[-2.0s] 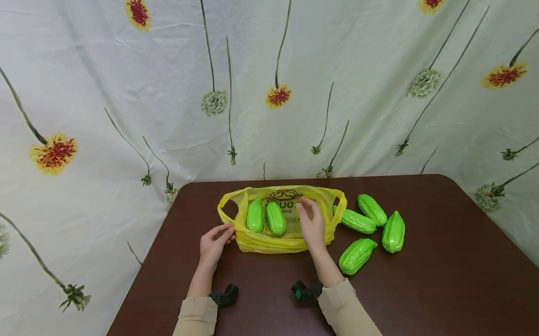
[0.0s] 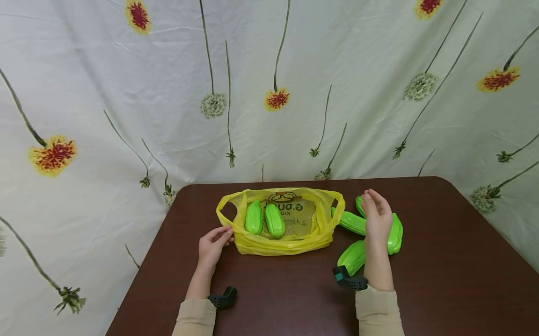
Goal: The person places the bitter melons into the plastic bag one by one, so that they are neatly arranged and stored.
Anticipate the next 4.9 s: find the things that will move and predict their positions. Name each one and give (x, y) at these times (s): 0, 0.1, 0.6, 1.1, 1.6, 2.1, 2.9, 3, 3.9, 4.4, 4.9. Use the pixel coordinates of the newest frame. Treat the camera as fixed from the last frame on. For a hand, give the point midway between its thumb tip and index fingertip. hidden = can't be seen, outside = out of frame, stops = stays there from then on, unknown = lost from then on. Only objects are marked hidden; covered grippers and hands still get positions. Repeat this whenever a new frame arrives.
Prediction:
green bitter melon: (394, 234) (394, 234) (394, 234) (394, 234) (394, 234) (394, 234) (390, 234) (390, 234) (391, 232) (390, 225) (386, 218)
right hand: (356, 191) (359, 192) (376, 198) (390, 205) (397, 211) (397, 215) (390, 223) (389, 223) (389, 223) (389, 216) (384, 208)

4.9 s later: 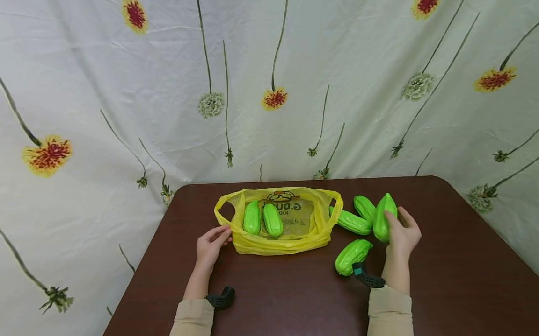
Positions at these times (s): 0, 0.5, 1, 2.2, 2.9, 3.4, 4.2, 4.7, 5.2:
green bitter melon: (384, 217) (379, 212) (370, 208) (356, 203) (340, 201) (326, 202) (308, 207) (303, 208) (297, 212)
right hand: (382, 208) (376, 202) (367, 198) (353, 192) (336, 191) (322, 192) (302, 196) (297, 199) (291, 202)

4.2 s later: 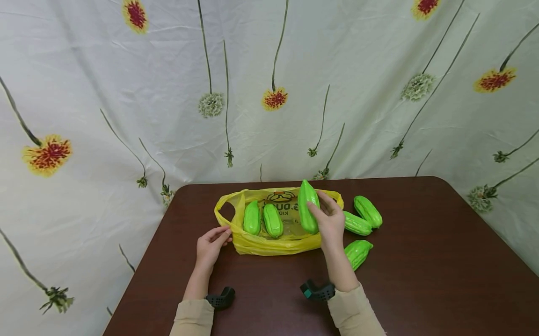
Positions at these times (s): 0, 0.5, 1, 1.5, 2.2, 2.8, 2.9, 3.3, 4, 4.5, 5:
green bitter melon: (308, 207) (303, 209) (297, 212) (294, 215) (291, 216) stops
right hand: (302, 197) (297, 199) (291, 202) (288, 203) (285, 204) unknown

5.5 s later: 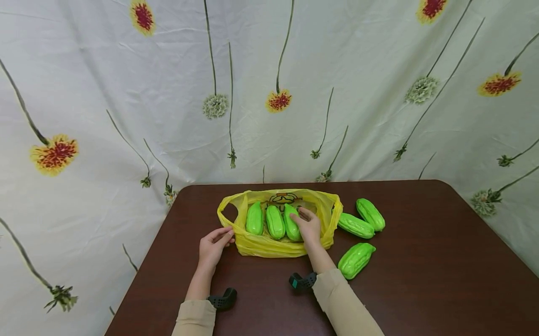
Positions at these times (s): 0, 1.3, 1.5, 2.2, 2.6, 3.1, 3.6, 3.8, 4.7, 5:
right hand: (285, 210) (293, 203) (298, 202) (318, 202) (330, 204) (343, 208) (353, 214) (356, 216) (357, 224) (356, 227)

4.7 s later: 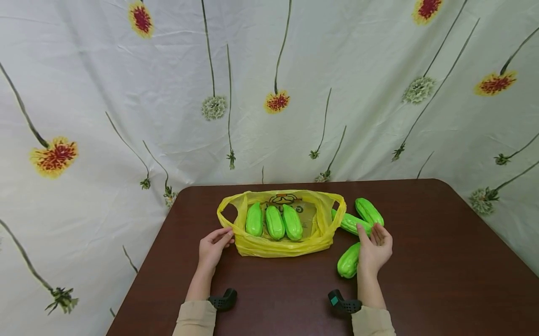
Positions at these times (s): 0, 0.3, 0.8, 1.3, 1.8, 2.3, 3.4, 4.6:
green bitter melon: (350, 260) (350, 260) (350, 260) (349, 260) (351, 259) (352, 260) (354, 256) (359, 230)
right hand: (356, 223) (355, 226) (354, 230) (353, 232) (349, 236) (346, 240) (350, 232) (345, 206)

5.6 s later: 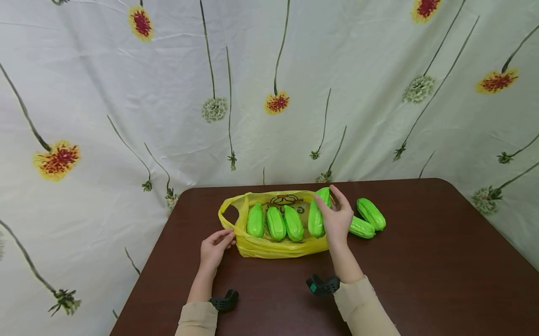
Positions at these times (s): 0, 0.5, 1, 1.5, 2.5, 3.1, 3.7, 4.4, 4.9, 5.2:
green bitter melon: (319, 213) (312, 213) (310, 214) (308, 216) (309, 219) stops
right hand: (313, 189) (304, 191) (300, 192) (298, 194) (298, 197) (297, 198) (297, 194) (302, 188) (311, 185) (318, 185)

